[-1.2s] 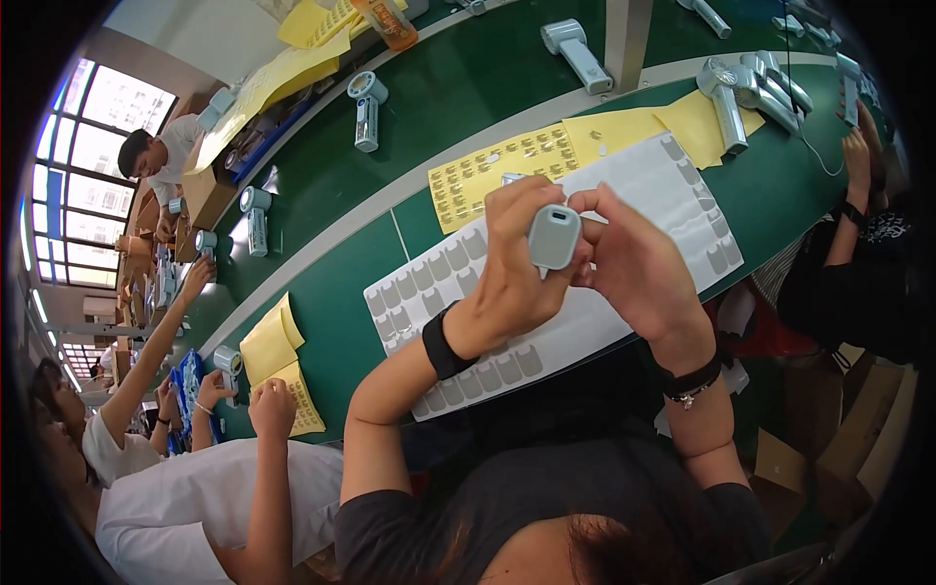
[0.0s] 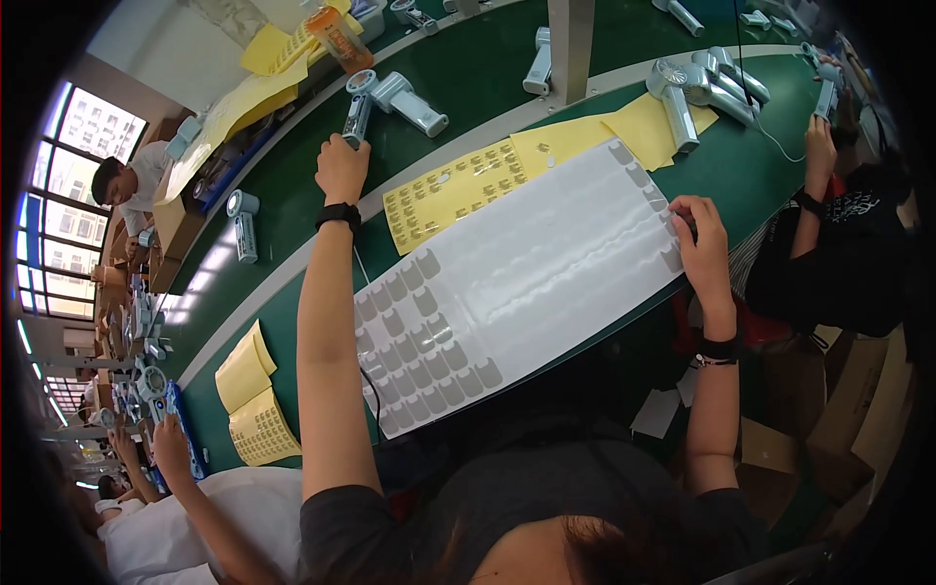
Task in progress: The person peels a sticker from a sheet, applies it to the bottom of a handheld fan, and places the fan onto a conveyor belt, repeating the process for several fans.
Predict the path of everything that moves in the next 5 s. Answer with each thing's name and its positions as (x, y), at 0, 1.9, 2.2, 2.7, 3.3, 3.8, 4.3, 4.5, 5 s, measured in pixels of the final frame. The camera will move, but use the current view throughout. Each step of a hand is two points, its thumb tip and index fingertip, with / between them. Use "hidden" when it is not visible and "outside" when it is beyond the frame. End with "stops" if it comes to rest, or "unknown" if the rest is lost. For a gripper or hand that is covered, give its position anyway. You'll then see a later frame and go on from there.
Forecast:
light blue handheld fan: (357, 110) (421, 277) (428, 271) (481, 217) (410, 92) (422, 93) stops
light blue handheld fan: (243, 224) (243, 224) (243, 224) (243, 224) (243, 224) (339, 128) (364, 162) (453, 214) (473, 245)
grey sticker: (676, 225) (508, 265) (504, 267) (483, 214) hidden hidden hidden hidden hidden
grey sticker: hidden hidden hidden (682, 249) (686, 248) (688, 248) (664, 231) (565, 258) (513, 256)
left hand: (362, 144)/(339, 142) (518, 254)/(511, 214) (515, 253)/(509, 215) (512, 227)/(488, 173) (401, 137)/(421, 112) (348, 159)/(319, 159) (389, 144)/(347, 146) (489, 203)/(442, 182) (515, 244)/(507, 206)
right hand: (679, 216)/(675, 203) (527, 252)/(562, 197) (521, 254)/(561, 196) (509, 282)/(549, 210) (695, 244)/(693, 232) (694, 247)/(695, 236) (676, 233)/(680, 230) (582, 248)/(595, 237) (529, 246)/(576, 202)

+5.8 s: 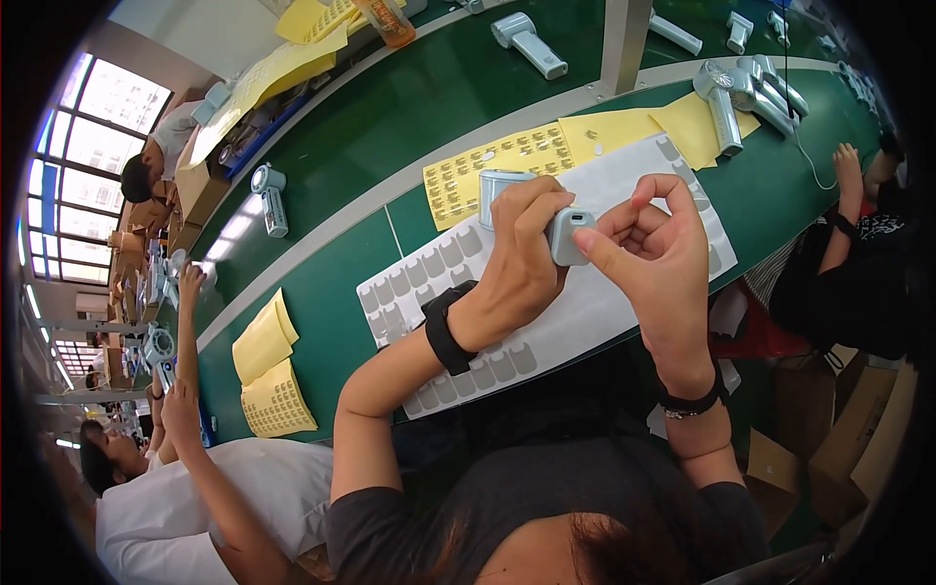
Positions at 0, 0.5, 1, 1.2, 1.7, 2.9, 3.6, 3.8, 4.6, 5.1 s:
light blue handheld fan: (543, 221) (533, 185) (456, 79) (515, 31) stops
light blue handheld fan: (271, 199) (271, 199) (271, 199) (271, 199) (309, 156) (560, 235) (561, 238) (561, 239) (488, 155) (368, 122)
grey sticker: (576, 240) (558, 204) hidden hidden hidden hidden hidden hidden hidden hidden
grey sticker: (711, 258) (711, 258) (711, 258) (711, 258) (719, 256) (595, 252) (594, 255) (594, 255) (525, 144) hidden
left hand: (562, 230)/(564, 194) (556, 196)/(548, 154) (408, 123)/(430, 93) (407, 131)/(409, 97) (330, 177)/(299, 174) (569, 251)/(580, 206) unknown
right hand: (579, 235)/(628, 196) (603, 240)/(626, 216) (725, 243)/(719, 231) (725, 253)/(716, 240) (720, 259)/(721, 249) (605, 245)/(644, 204) (603, 249)/(647, 213) (601, 249)/(647, 213) (576, 245)/(585, 229) (487, 238)/(482, 224)

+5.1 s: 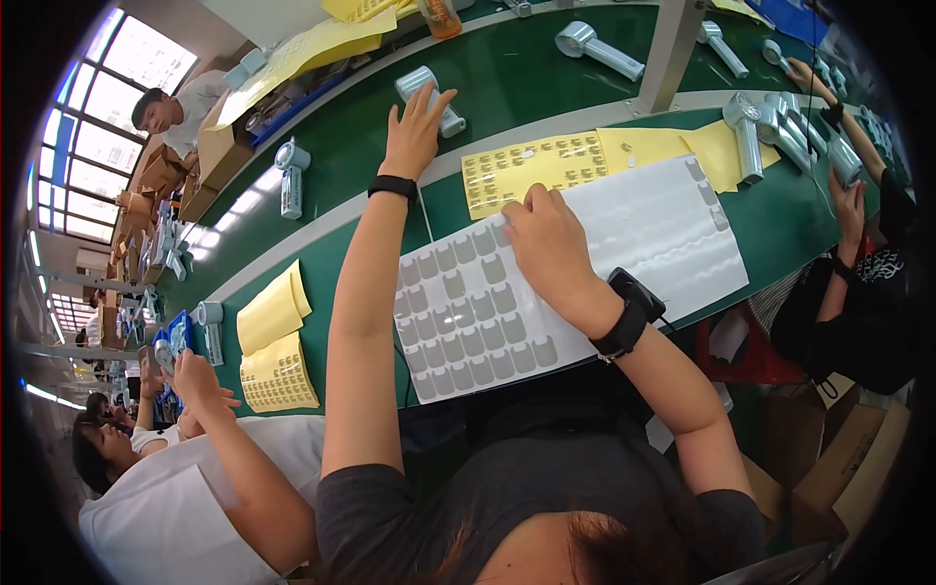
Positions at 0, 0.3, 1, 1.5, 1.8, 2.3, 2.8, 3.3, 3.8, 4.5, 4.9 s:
light blue handheld fan: (429, 99) (586, 52) stops
light blue handheld fan: (291, 175) (291, 175) (351, 155) (487, 204) (491, 212) (488, 215) (489, 214) (517, 218) (554, 205) (494, 70) (600, 51)
grey sticker: (503, 233) (497, 234) (491, 218) (517, 219) (524, 227) (525, 231) (527, 232) (523, 222) (544, 223) hidden hidden
left hand: (422, 125)/(441, 95) (354, 156)/(336, 131) (365, 138)/(334, 142) (532, 215)/(501, 198) (540, 222)/(506, 210) (542, 220)/(509, 213) (540, 217)/(509, 213) (550, 236)/(513, 187) (538, 243)/(527, 193) (502, 107)/(506, 89) (567, 86)/(574, 67)
right hand: (514, 233)/(511, 219) (505, 230)/(507, 219) (515, 211)/(521, 207) (542, 218)/(572, 161) (547, 226)/(582, 172) (546, 230)/(580, 179) (540, 229)/(584, 186) (533, 211)/(545, 199) (553, 186)/(550, 192) (698, 237)/(700, 235) (691, 239)/(696, 229)

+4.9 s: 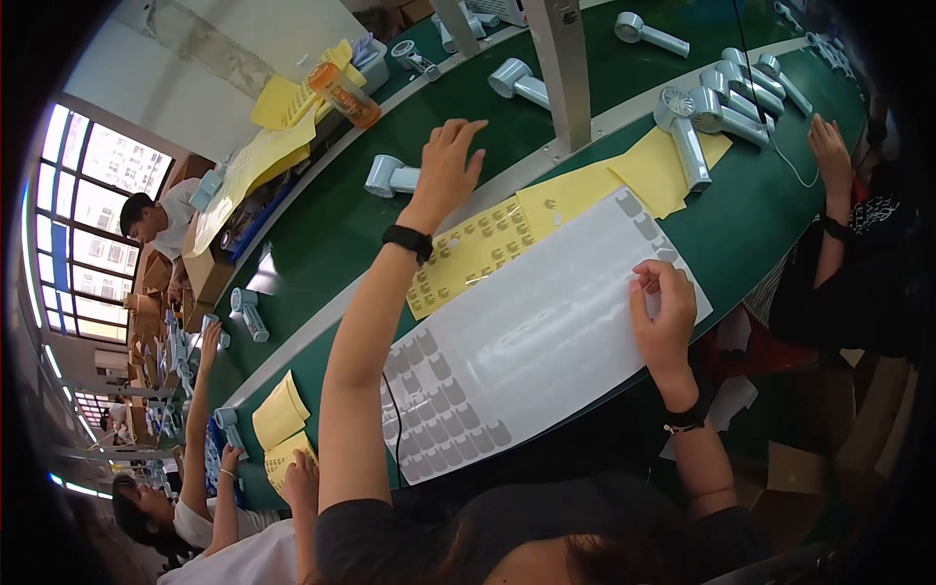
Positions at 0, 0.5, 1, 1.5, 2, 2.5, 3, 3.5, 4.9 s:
light blue handheld fan: (524, 85) (565, 90) (601, 69) stops
light blue handheld fan: (249, 313) (249, 313) (249, 313) (249, 313) (249, 313) (249, 313) (307, 242) (323, 233) (490, 335)
grey sticker: hidden hidden hidden (658, 245) (660, 243) (668, 241) (674, 242) (668, 262) (493, 372)
left hand: (484, 152)/(486, 128) (581, 111)/(580, 90) (533, 78)/(538, 66) (546, 293)/(563, 260) (570, 357)/(596, 314) (440, 293)/(421, 257) (319, 270)/(298, 281) (338, 268)/(327, 248) (511, 366)/(486, 334)
right hand: (639, 283)/(643, 271) (635, 294)/(638, 291) (636, 287)/(637, 285) (675, 247)/(673, 231) (667, 243)/(662, 226) (674, 237)/(674, 227) (688, 233)/(689, 231) (686, 258)/(686, 254) (498, 368)/(518, 283)

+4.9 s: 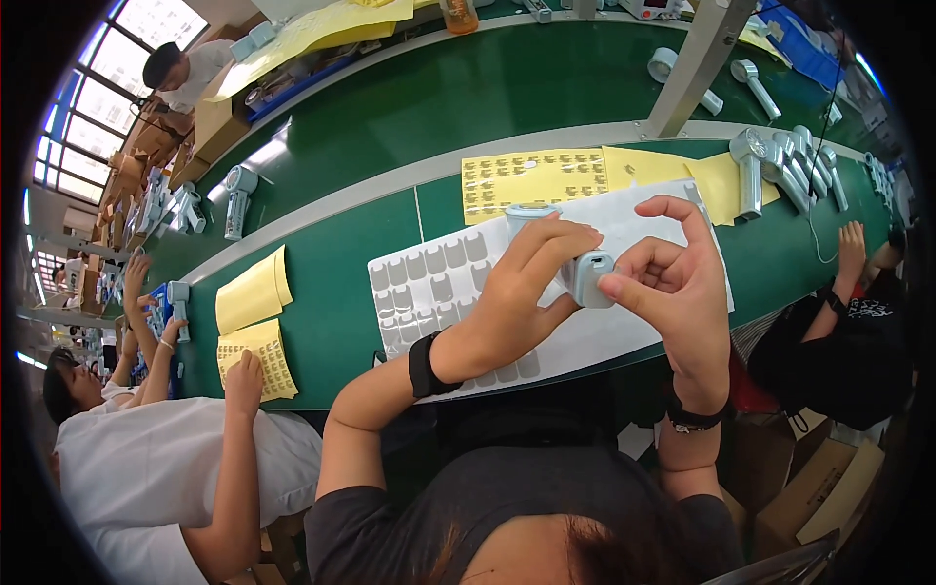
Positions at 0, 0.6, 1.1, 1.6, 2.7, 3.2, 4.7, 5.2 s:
light blue handheld fan: (567, 256) (570, 257) (579, 257) (505, 106) (520, 81) stops
light blue handheld fan: (237, 200) (237, 200) (237, 200) (237, 200) (306, 154) (418, 150) (583, 254) (585, 246)
grey sticker: (597, 282) (597, 284) (588, 287) (499, 109) hidden hidden hidden hidden
grey sticker: hidden hidden hidden (703, 218) (708, 220) (713, 212) (597, 276) (597, 272)
left hand: (583, 291)/(595, 244) (584, 291)/(599, 246) (575, 293)/(594, 250) (497, 124)/(499, 83) (320, 185)/(290, 174) (440, 119)/(413, 111) (604, 279)/(607, 239) (599, 277)/(607, 239)
right hand: (604, 279)/(638, 210) (602, 280)/(640, 221) (603, 282)/(645, 227) (704, 219)/(707, 207) (716, 212)/(719, 208) (719, 215)/(727, 213) (608, 275)/(639, 216) (602, 271)/(644, 219)

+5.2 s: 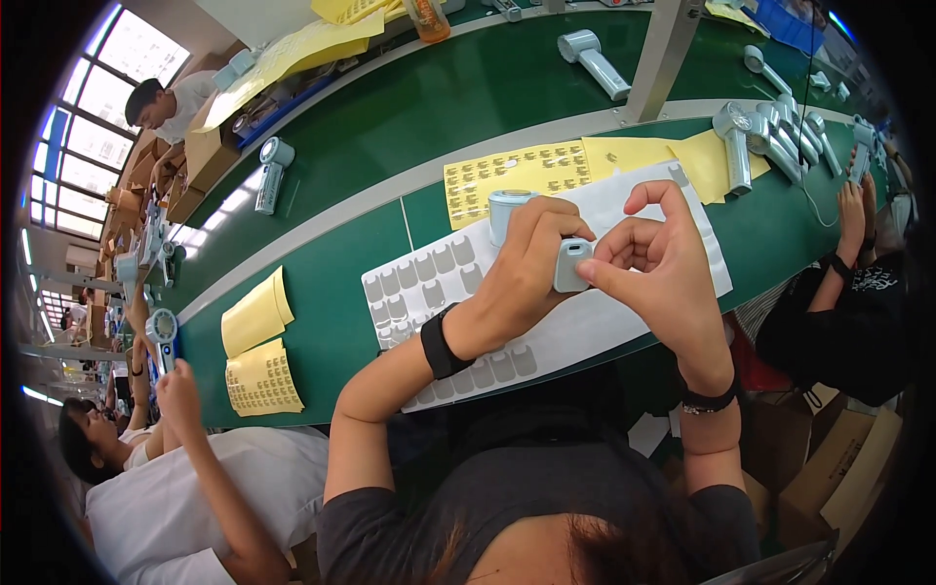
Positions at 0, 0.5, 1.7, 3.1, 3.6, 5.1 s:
light blue handheld fan: (547, 244) (565, 247) (458, 102) (511, 97) stops
light blue handheld fan: (272, 173) (272, 173) (272, 173) (407, 163) (477, 223) (452, 231)
grey sticker: (679, 174) (679, 174) (677, 177) (681, 184) (523, 228) (508, 217)
left hand: (585, 272)/(585, 233) (585, 272)/(587, 242) (491, 128)/(484, 112) (449, 155)/(397, 145) (539, 229)/(506, 179) (538, 227)/(515, 181)
right hand: (582, 266)/(621, 208) (579, 250)/(586, 229) (679, 173)/(681, 167) (690, 182)/(698, 179) (531, 214)/(553, 176) (513, 206)/(551, 175)

